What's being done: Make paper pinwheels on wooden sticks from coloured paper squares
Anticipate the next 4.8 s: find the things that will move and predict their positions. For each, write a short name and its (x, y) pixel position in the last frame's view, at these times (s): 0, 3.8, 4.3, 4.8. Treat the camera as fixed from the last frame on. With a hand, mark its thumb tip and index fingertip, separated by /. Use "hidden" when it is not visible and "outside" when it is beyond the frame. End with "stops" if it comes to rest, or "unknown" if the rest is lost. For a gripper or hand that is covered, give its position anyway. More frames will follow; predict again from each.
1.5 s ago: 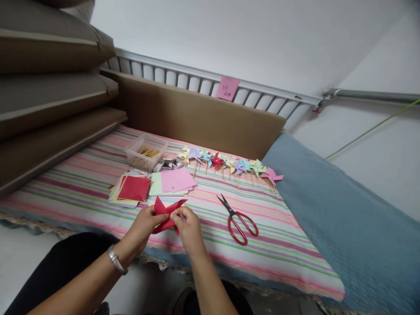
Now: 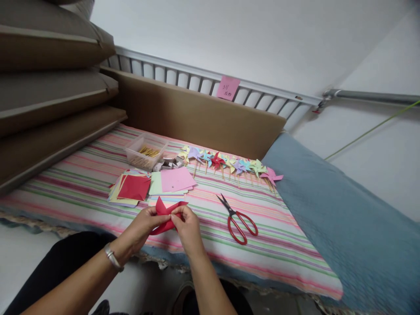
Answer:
red paper pinwheel: (168, 215) hidden hidden (100, 219)
right hand: (173, 215)/(173, 214) (138, 158)/(142, 158) (135, 159)/(138, 159) (139, 152)/(142, 153)

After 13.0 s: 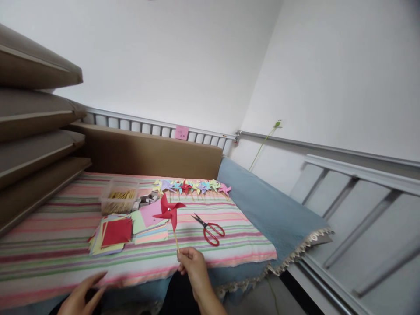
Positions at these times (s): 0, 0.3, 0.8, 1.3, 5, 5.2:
red paper pinwheel: (169, 211) (149, 218) (135, 223) (123, 236) (222, 192) (222, 192)
wooden stick: (177, 241) (157, 252) (145, 257) (138, 272) (226, 202) (226, 202)
left hand: (110, 275)/(111, 264) (128, 238)/(128, 228) (130, 239)/(130, 236) (110, 251)/(112, 240) (85, 314)/(94, 295) (93, 281)/(95, 270)
right hand: (177, 252)/(179, 254) (158, 265)/(161, 267) (146, 272)/(150, 273) (142, 288)/(148, 288) (186, 214)/(184, 212) (162, 222)/(160, 222)

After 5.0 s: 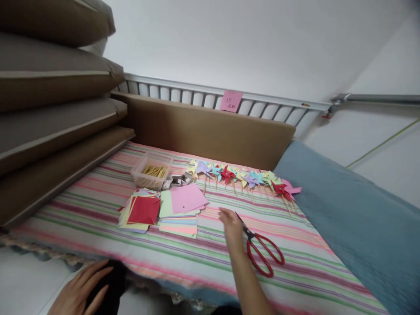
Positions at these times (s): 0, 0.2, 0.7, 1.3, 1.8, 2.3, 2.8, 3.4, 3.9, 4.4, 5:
red paper square: (144, 210) (144, 210) (146, 210) (147, 210) (146, 208) (166, 238) (162, 239) (137, 234) (120, 244) (108, 274) (101, 279)
red-handled scissors: (256, 242) (256, 242) (256, 242) (256, 242) (256, 242) (256, 242) (256, 242) (253, 240) (254, 263) outside outside
left hand: (102, 291)/(112, 273) (110, 261)/(115, 248) (141, 208)/(134, 205) (142, 208)/(135, 205) (141, 204)/(139, 205) (164, 236)/(162, 234) (165, 242)/(162, 237) (137, 238)/(135, 232) (117, 251)/(121, 242) (97, 289)/(112, 267) (90, 288)/(99, 279)
right hand: (223, 214)/(220, 210) (190, 217)/(186, 216) (164, 241)/(158, 241) (173, 245)/(167, 247) (178, 241)/(172, 243) (178, 236)/(171, 236) (197, 234)/(195, 234) (258, 257)/(259, 244) (257, 279)/(253, 257) outside outside

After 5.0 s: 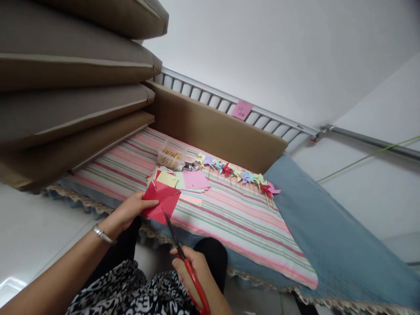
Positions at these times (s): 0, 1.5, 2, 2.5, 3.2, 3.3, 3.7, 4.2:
red paper square: (161, 203) (164, 205) (169, 202) (170, 210) (162, 195) (162, 195) (165, 198) (165, 199)
red-handled scissors: (184, 260) (184, 259) (196, 225) (198, 215) (180, 254) stops
left hand: (161, 202)/(160, 203) (165, 204)/(165, 202) (172, 204)/(173, 200) (170, 205)/(169, 205) (162, 197)/(161, 195) (163, 197)/(161, 195) stops
right hand: (171, 257)/(168, 253) (175, 262)/(171, 258) (187, 221)/(192, 213) (187, 212)/(193, 202) (170, 247)/(164, 252) (170, 248)/(164, 253) (170, 247)/(166, 250) (170, 244)/(167, 248)

